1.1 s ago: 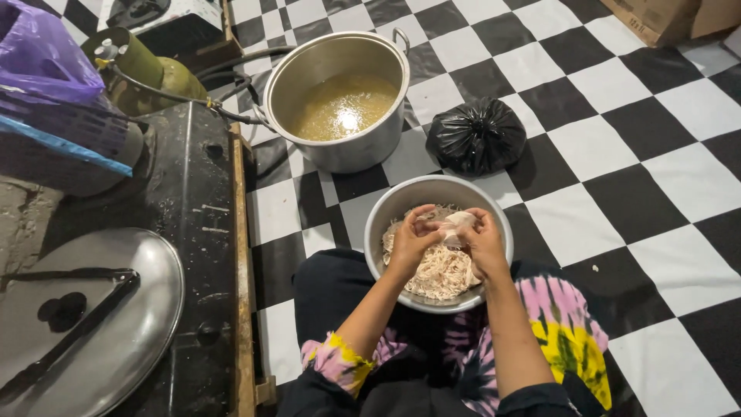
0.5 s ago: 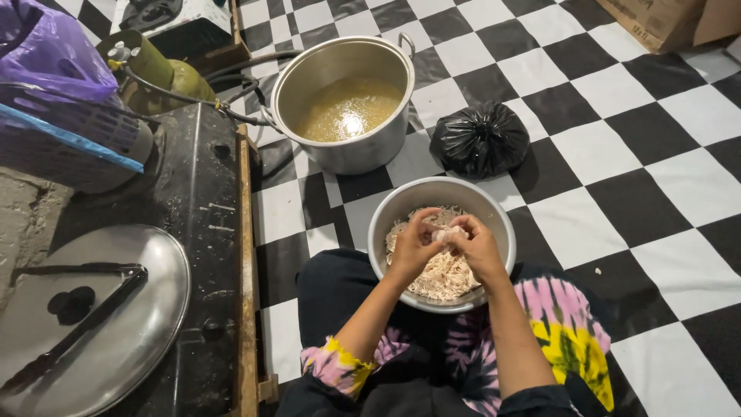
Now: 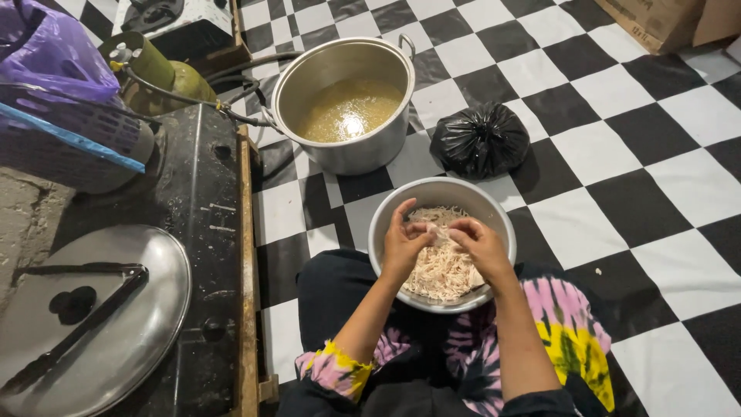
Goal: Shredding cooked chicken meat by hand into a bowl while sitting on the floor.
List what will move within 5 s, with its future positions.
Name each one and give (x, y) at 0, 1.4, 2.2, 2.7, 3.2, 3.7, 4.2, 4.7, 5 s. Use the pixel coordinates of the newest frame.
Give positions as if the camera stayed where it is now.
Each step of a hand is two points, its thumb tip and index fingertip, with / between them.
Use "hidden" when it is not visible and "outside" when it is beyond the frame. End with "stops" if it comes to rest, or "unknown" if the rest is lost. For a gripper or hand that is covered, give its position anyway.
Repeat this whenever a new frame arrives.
right hand: (450, 232)/(451, 226) (457, 233)/(457, 227) (467, 232)/(462, 223) (464, 236)/(464, 220) (457, 230)/(462, 217) (442, 240)/(445, 228) (438, 243)/(442, 231) (441, 239)/(446, 223) (443, 241)/(448, 222)

